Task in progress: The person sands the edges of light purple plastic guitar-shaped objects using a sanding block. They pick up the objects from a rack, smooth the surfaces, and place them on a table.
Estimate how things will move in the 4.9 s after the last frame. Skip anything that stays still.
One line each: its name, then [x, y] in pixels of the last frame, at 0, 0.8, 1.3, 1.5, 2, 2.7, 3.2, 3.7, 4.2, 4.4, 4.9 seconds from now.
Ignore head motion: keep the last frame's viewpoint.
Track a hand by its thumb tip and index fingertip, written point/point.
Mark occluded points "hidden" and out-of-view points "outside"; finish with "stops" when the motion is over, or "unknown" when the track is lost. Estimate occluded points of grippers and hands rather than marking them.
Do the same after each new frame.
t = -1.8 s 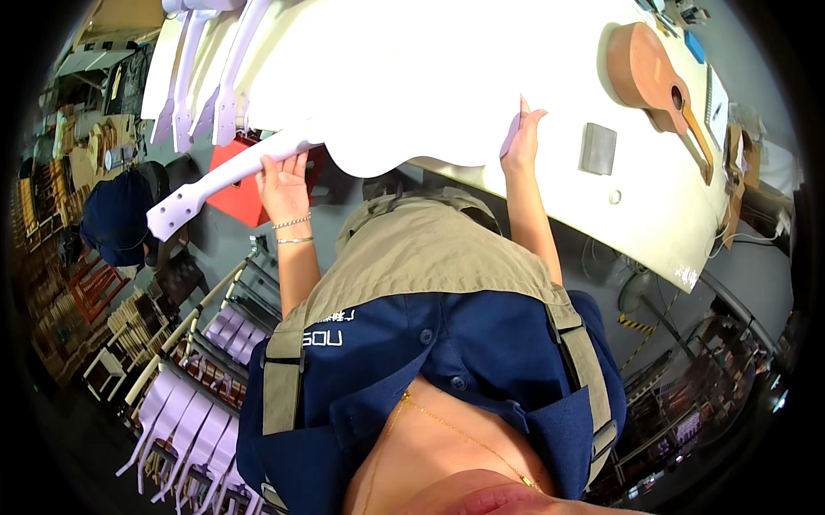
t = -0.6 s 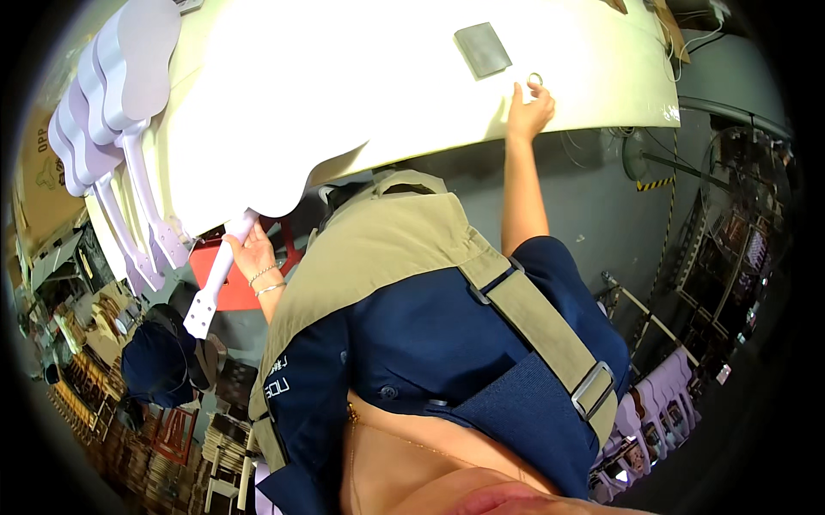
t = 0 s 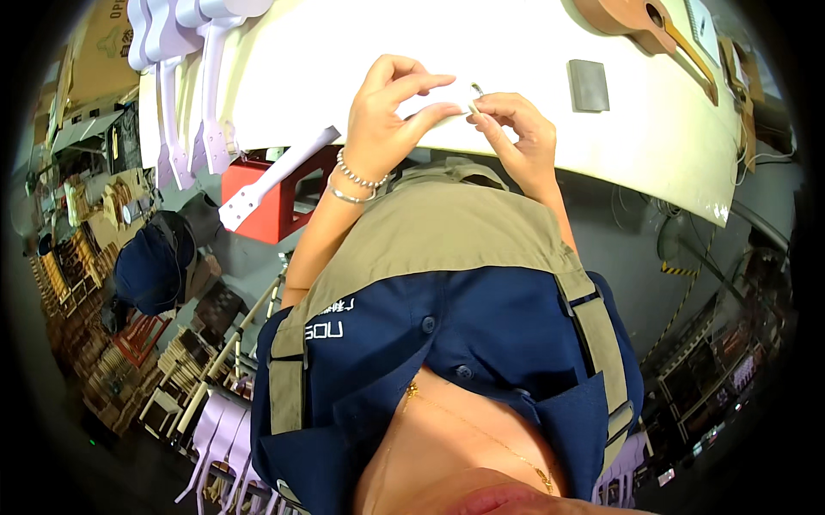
light purple ukulele: [406, 103] [406, 103] [406, 103] [406, 103] [382, 103] [335, 113] [360, 90] [363, 87] [323, 113] [302, 125] [175, 295]
small thin tape roll: [474, 98] [544, 39] [540, 23] [533, 25] [542, 19] stops
left hand: [447, 106]/[445, 88] [422, 61]/[411, 59] [401, 22]/[388, 23] [386, 22]/[363, 16] [296, 162]/[313, 163] [234, 168]/[230, 151] [191, 175]/[199, 141] [185, 182]/[192, 138] [152, 212]/[163, 144] [139, 229]/[132, 170] [122, 227]/[105, 220]
right hand: [484, 117]/[483, 105] [536, 41]/[535, 35] [535, 32]/[545, 13] [529, 34]/[541, 18] [509, 29]/[487, 38] [511, 88]/[508, 72] [507, 80]/[492, 69] [507, 69]/[483, 64] [464, 76]/[435, 93] [446, 78]/[419, 106] [439, 60]/[401, 95]

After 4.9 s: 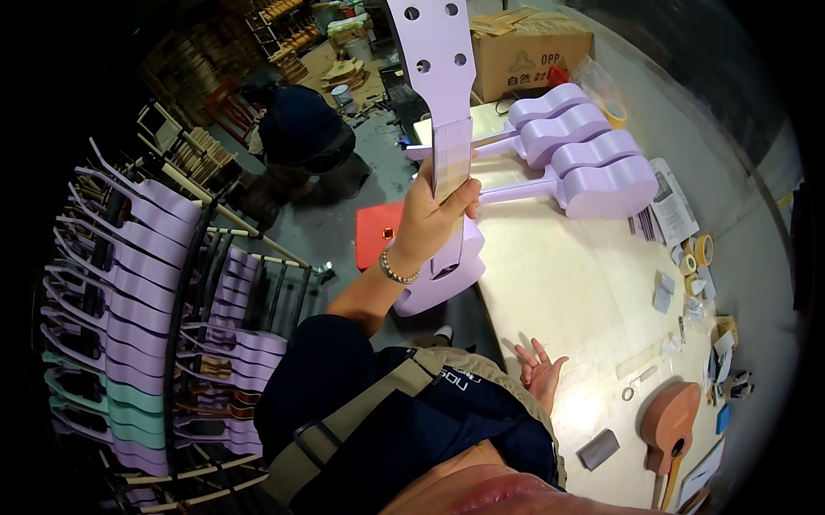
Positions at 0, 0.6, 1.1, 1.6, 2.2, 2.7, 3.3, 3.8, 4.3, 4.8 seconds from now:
light purple ukulele: [447, 251] [461, 251] [509, 278] [502, 253] [519, 258] [590, 316] [628, 322] [614, 310] [609, 315] [607, 304]
small thin tape roll: [628, 393] [628, 393] [628, 393] [628, 393] [628, 393] [628, 393] [656, 347] [669, 318] [689, 340] [698, 305]
left hand: [478, 185]/[474, 158] [481, 180]/[475, 150] [423, 161]/[450, 120] [524, 186]/[528, 172] [507, 187]/[515, 168] [617, 175]/[633, 164] [657, 271]/[671, 266] [655, 308]/[661, 296] [648, 291]/[646, 283] [652, 281]/[661, 273]
right hand: [570, 354]/[533, 340] [569, 350]/[532, 335] [560, 339]/[532, 322] [569, 365]/[544, 346] [556, 356]/[545, 349] [593, 450]/[594, 450] [645, 349]/[646, 347] [647, 322]/[655, 320] [692, 327]/[699, 325] [663, 300]/[672, 302]

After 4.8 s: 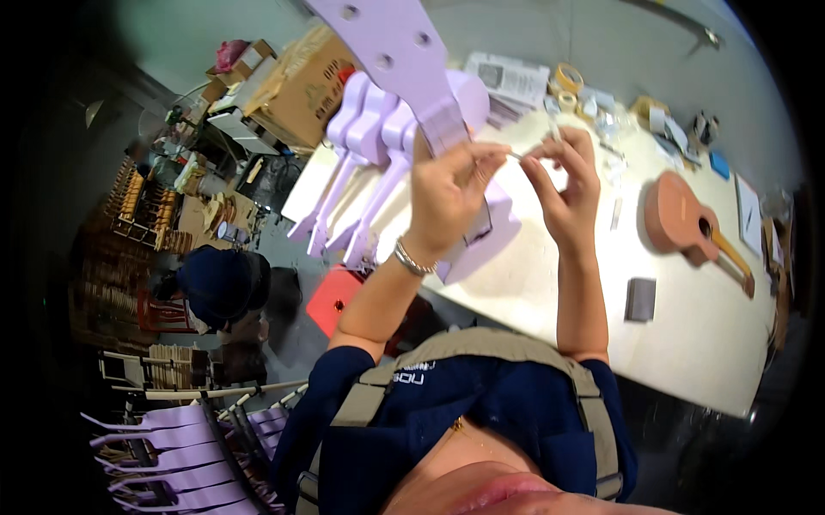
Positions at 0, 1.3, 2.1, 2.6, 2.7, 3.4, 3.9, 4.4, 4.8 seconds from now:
light purple ukulele: [477, 219] [382, 251] [467, 226] [495, 153] [493, 148] [483, 156] [483, 156] [483, 156] hidden
light purple ukulele: [462, 106] [462, 106] [462, 106] [462, 106] [462, 106] [462, 106] [410, 132] [458, 263] [455, 278]
small thin tape roll: [553, 134] [585, 135] [603, 272] stops
left hand: [499, 162]/[499, 148] [387, 177]/[281, 184] [392, 283]/[415, 280] [429, 190]/[448, 184] [424, 178]/[445, 172] [413, 156]/[437, 148] [332, 183]/[358, 166] [346, 233]/[358, 234] [371, 252]/[375, 238]
right hand: [526, 163]/[537, 155] [584, 147]/[591, 132] [566, 259]/[577, 248] [580, 289]/[590, 285] [582, 296]/[592, 292] [579, 338]/[588, 336] [570, 316]/[575, 312] [593, 269]/[563, 256] [582, 267]/[549, 262]

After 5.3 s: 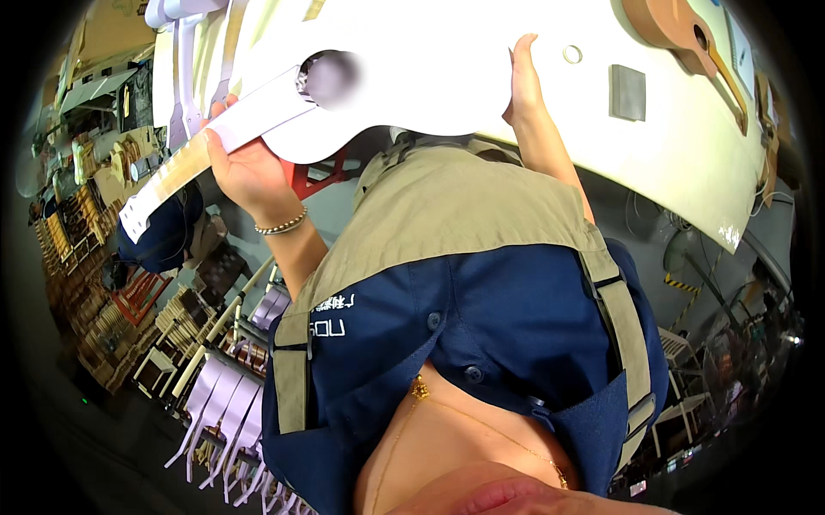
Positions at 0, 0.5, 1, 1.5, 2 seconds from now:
light purple ukulele: [322, 97] [321, 86] [379, 90] [354, 96] [303, 114]
left hand: [205, 135]/[208, 115] [212, 114]/[206, 91] [192, 138]/[196, 114] [194, 134]/[201, 107] [205, 115]/[196, 80]
right hand: [536, 34]/[483, 35] [549, 46]/[498, 42] [554, 45]/[487, 35] [559, 46]/[494, 39] [515, 63]/[487, 66]

